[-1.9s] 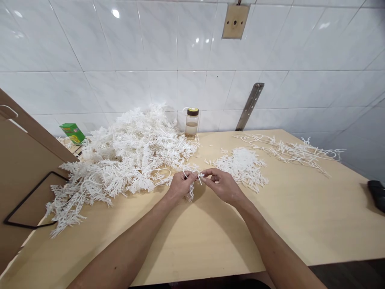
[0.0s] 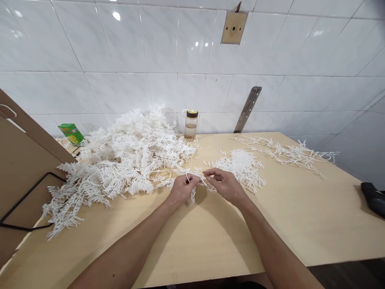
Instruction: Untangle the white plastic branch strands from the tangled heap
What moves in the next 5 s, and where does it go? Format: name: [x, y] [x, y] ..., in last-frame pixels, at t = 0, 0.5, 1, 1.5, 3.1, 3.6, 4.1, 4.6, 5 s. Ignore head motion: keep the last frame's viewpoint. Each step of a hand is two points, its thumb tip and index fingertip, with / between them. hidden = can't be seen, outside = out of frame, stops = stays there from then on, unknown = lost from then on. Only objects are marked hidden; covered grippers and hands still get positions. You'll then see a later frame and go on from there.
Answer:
right hand: [208, 177]/[205, 175] [203, 181]/[203, 182] [212, 176]/[211, 179] [227, 166]/[228, 169] unknown

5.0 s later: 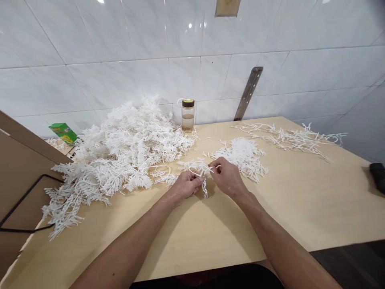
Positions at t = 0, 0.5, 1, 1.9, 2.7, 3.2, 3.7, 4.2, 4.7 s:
white plastic branch: [202, 173] [199, 171] [199, 173] [194, 170] [196, 174] [196, 171] stops
left hand: [208, 178]/[200, 182] [202, 174]/[198, 180] [204, 176]/[196, 182] [200, 168]/[193, 175] [197, 173]/[193, 177] [198, 166]/[192, 173] [198, 167]/[193, 174] [199, 170]/[193, 177] [198, 167]/[193, 174]
right hand: [212, 169]/[212, 168] [200, 174]/[202, 178] [202, 174]/[203, 179] [202, 171]/[199, 172] [204, 175]/[202, 178] [200, 173]/[200, 173] [199, 173]/[198, 175] [201, 175]/[200, 178] [233, 156]/[233, 156]

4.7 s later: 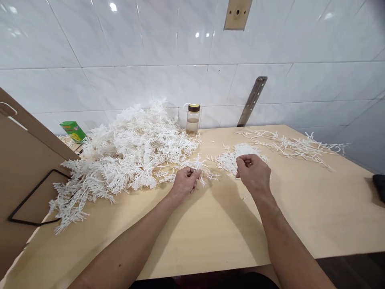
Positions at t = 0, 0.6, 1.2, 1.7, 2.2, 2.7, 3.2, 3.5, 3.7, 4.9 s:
white plastic branch: [199, 171] [199, 172] [196, 172] [195, 172] [194, 171] [194, 171] [196, 172] [196, 169] [193, 165] [199, 167]
left hand: [202, 170]/[197, 177] [202, 170]/[198, 177] [201, 170]/[196, 175] [198, 170]/[196, 175] [199, 169]/[195, 173] [198, 168]/[195, 173] [200, 169]/[196, 174] [202, 169]/[196, 171] [199, 165]/[193, 169] [205, 172]/[202, 172]
right hand: [236, 161]/[236, 161] [202, 179]/[202, 180] [201, 183]/[204, 189] [200, 180]/[204, 189] [204, 184]/[204, 186] [200, 178]/[203, 183] [201, 184]/[204, 188] [202, 181]/[204, 186] [207, 180]/[207, 183] [218, 167]/[219, 170]

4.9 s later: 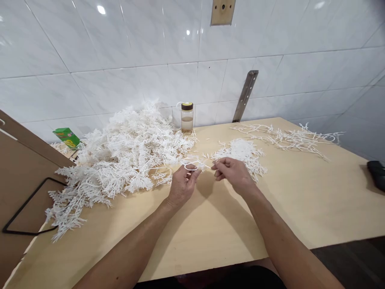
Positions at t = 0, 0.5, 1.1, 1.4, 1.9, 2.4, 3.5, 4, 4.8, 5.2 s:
white plastic branch: [195, 165] [205, 173] [200, 166] [200, 167] [193, 172] [193, 174] [200, 185] [203, 186] [194, 193] [194, 193]
left hand: [200, 170]/[198, 171] [209, 187]/[213, 187] [206, 182]/[206, 183] [210, 182]/[208, 171] [200, 170]/[198, 168] [198, 168]/[200, 168] [206, 177]/[202, 184] [207, 189]/[203, 185] [200, 169]/[195, 174] [200, 169]/[193, 175]
right hand: [214, 164]/[215, 167] [229, 155]/[229, 158] [211, 162]/[213, 166] [210, 164]/[212, 167] [202, 179]/[206, 179] [201, 183]/[206, 183] [217, 164]/[218, 167] [223, 158]/[224, 162] [203, 175]/[201, 174] [201, 173]/[201, 177]

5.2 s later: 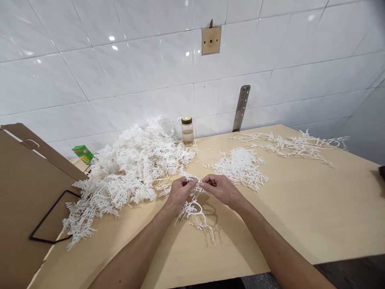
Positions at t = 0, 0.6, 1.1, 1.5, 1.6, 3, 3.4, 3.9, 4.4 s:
right hand: [201, 184]/[202, 187] [206, 175]/[207, 181] [201, 182]/[199, 181] [202, 182]/[201, 181] [202, 183]/[201, 181] [208, 176]/[209, 174] [204, 179]/[203, 179] [204, 179]/[205, 183] [211, 172]/[210, 172]

